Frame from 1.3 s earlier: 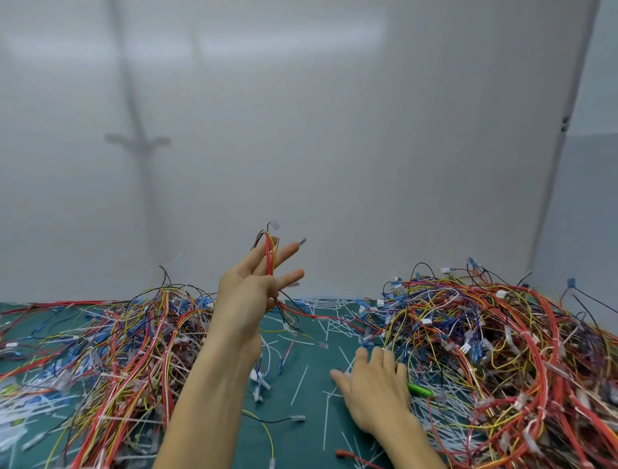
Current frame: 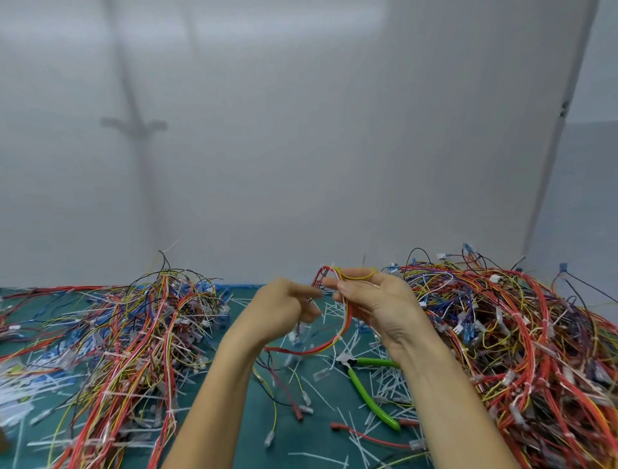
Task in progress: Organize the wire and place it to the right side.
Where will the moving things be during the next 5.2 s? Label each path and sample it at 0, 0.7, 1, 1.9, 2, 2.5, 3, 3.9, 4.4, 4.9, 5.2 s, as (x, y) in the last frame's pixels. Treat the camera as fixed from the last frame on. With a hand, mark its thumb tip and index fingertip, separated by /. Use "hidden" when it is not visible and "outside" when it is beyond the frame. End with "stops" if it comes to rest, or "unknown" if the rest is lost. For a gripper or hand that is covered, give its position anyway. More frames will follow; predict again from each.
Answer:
multicolored wire harness with connectors: (340, 329) (285, 315) (299, 328) (361, 330) (362, 325) (379, 330) (352, 320) (333, 310) (330, 303) (356, 285) (370, 290)
left hand: (290, 309)/(327, 302) (307, 259)/(317, 241) (316, 253)/(327, 237) (319, 267)/(295, 287) (323, 292)/(310, 273) (349, 352)/(350, 350) (295, 246)/(299, 245) (323, 254)/(328, 251) (303, 231)/(316, 236) (314, 304)/(316, 302) (300, 263)/(304, 264)
right hand: (334, 288)/(334, 276) (369, 254)/(362, 251) (401, 230)/(429, 221) (382, 241)/(380, 236) (386, 239)/(382, 235) (414, 232)/(411, 231) (391, 236)/(390, 236) (356, 249)/(350, 250) (324, 270)/(316, 268) (358, 247)/(351, 243) (365, 246)/(355, 247)

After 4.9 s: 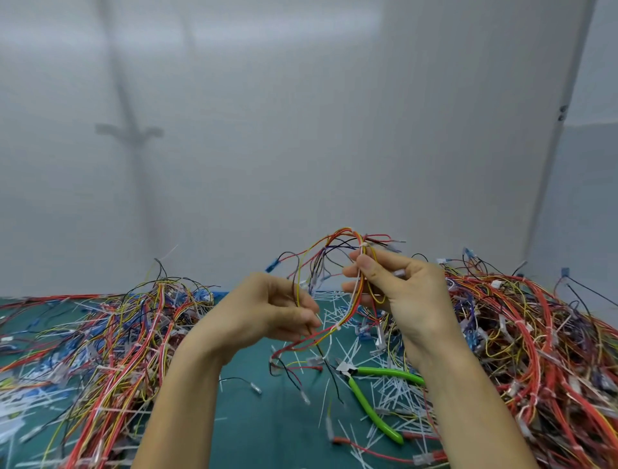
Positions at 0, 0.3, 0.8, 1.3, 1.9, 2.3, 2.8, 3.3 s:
multicolored wire harness with connectors: (356, 295) (371, 300) (340, 311) (354, 293) (294, 268) (286, 245) (308, 238) (320, 268)
left hand: (313, 315)/(315, 313) (299, 272)/(303, 273) (319, 248)/(319, 257) (361, 319)/(363, 314) (287, 249)/(291, 245) (259, 235)/(272, 233) (250, 250)/(299, 268) (282, 263)/(288, 259)
right hand: (358, 255)/(351, 252) (365, 255)/(355, 256) (330, 270)/(328, 269) (358, 247)/(350, 258) (314, 328)/(307, 308) (325, 287)/(320, 274) (357, 268)/(351, 254) (374, 304)/(348, 287)

